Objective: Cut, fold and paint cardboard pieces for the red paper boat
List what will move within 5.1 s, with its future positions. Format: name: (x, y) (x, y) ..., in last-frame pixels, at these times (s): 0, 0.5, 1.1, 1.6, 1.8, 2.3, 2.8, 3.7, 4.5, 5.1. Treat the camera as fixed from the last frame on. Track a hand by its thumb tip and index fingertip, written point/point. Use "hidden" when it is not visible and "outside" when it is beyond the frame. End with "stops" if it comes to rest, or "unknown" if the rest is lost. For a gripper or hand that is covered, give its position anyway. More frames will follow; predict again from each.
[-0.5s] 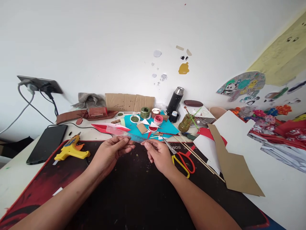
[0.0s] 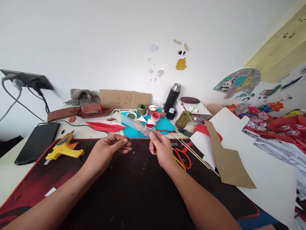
clear plastic ruler: (135, 125) (131, 125) (131, 135) (125, 155) (129, 157) (140, 157) (137, 157) (138, 161) stops
red paper boat: (105, 127) (105, 127) (105, 127) (105, 127) (105, 127) (105, 127) (105, 127) (105, 125) (99, 122) (100, 122)
left hand: (133, 140)/(128, 141) (138, 148)/(134, 144) (119, 127)/(119, 131) (113, 126)/(113, 126) (131, 153)/(130, 143) (131, 158)/(134, 157) (133, 163)/(134, 156) (133, 166)/(135, 162) (133, 167)/(135, 161) (132, 164)/(134, 161)
right hand: (149, 131)/(145, 137) (149, 132)/(144, 138) (148, 132)/(148, 141) (144, 144)/(146, 153) (148, 150)/(150, 158) (158, 151)/(157, 153) (149, 157)/(150, 153) (120, 132)/(121, 127) (116, 126)/(118, 127) (136, 139)/(135, 142)

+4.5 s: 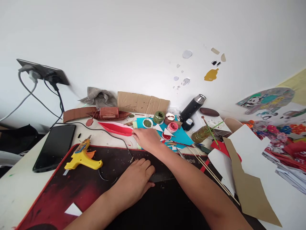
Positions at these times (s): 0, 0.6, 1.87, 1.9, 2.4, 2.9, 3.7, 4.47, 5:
clear plastic ruler: (155, 177) (155, 177) (153, 175) (153, 175) (157, 167) (153, 169) (157, 177) stops
left hand: (150, 183)/(152, 177) (149, 180)/(152, 176) (147, 174)/(146, 173) (147, 175)/(146, 173) (151, 166)/(149, 166) (145, 173)/(147, 166) (146, 177)/(146, 175) stops
right hand: (133, 134)/(133, 134) (155, 153)/(153, 155) (164, 174)/(162, 170) (164, 173)/(161, 170) (170, 165)/(163, 162) (161, 175)/(155, 174) (168, 154)/(164, 153) (166, 134)/(165, 135) (161, 133)/(159, 133)

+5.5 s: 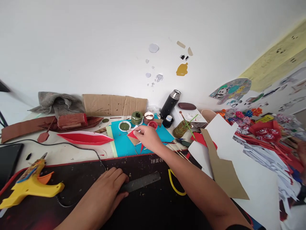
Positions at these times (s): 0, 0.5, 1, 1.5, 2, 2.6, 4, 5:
brown painted cardboard strip: (29, 128) (29, 128) (29, 128) (29, 128) (29, 128) (29, 128) (30, 127) (5, 117)
left hand: (123, 190)/(127, 186) (124, 188)/(127, 185) (126, 187)/(126, 186) (125, 187)/(126, 185) (125, 188)/(124, 186) (124, 190)/(126, 188) (37, 133)/(28, 113) (19, 122)/outside
right hand: (134, 132)/(132, 133) (138, 128)/(137, 127) (143, 151)/(141, 150) (143, 153)/(140, 152) (145, 190)/(144, 174) (168, 168)/(165, 161) (141, 168)/(134, 169) (140, 172)/(133, 174)

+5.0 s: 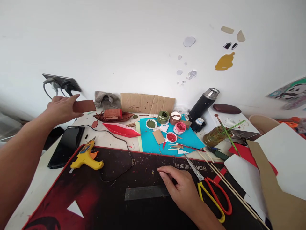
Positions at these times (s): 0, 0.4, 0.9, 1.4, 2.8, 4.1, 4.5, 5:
brown painted cardboard strip: (78, 107) (72, 100) (84, 115) hidden (88, 117) stops
left hand: (84, 111)/(77, 94) (80, 106)/(69, 83) (89, 118)/(85, 102) unknown
right hand: (162, 172)/(156, 172) (162, 173)/(156, 174) (161, 173)/(155, 174) (158, 175)/(153, 175) (156, 180)/(151, 180) (152, 192)/(150, 192) (147, 196)/(148, 195) (146, 197)/(147, 193)

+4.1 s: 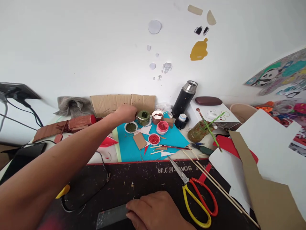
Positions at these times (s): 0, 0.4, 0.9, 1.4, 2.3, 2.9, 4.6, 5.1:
left hand: (136, 120)/(135, 115) (130, 120)/(129, 114) (129, 116)/(128, 117) (88, 133)/(95, 139) (113, 125)/(115, 119) (118, 120)/(117, 119) (127, 121)/(125, 115) (126, 119)/(123, 119)
right hand: (127, 214)/(128, 211) (124, 219)/(127, 214) (123, 219)/(126, 212) (129, 205)/(124, 203) (129, 219)/(125, 213) outside/(123, 220) unknown

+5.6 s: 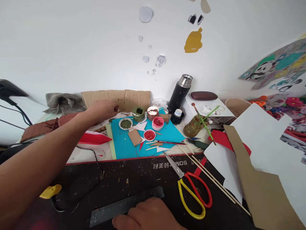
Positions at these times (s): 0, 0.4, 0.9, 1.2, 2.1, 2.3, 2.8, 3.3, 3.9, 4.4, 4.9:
small brown painted stick: (120, 112) (110, 122) (133, 185) (136, 194) (134, 194) (125, 183) (118, 175) (117, 173) (120, 172) (106, 179) (105, 172)
green-handled paintbrush: (204, 123) (204, 123) (204, 123) (204, 123) (204, 123) (204, 123) (204, 123) (204, 123) (209, 124) (121, 155) (106, 166)
left hand: (117, 113)/(114, 114) (111, 133)/(108, 133) (138, 201)/(129, 191) (137, 211)/(135, 188) (136, 226)/(129, 206) (125, 208)/(123, 195) (118, 202)/(119, 188) (120, 193)/(118, 191) (120, 187)/(119, 188) (109, 194)/(112, 187) (98, 181)/(103, 172)

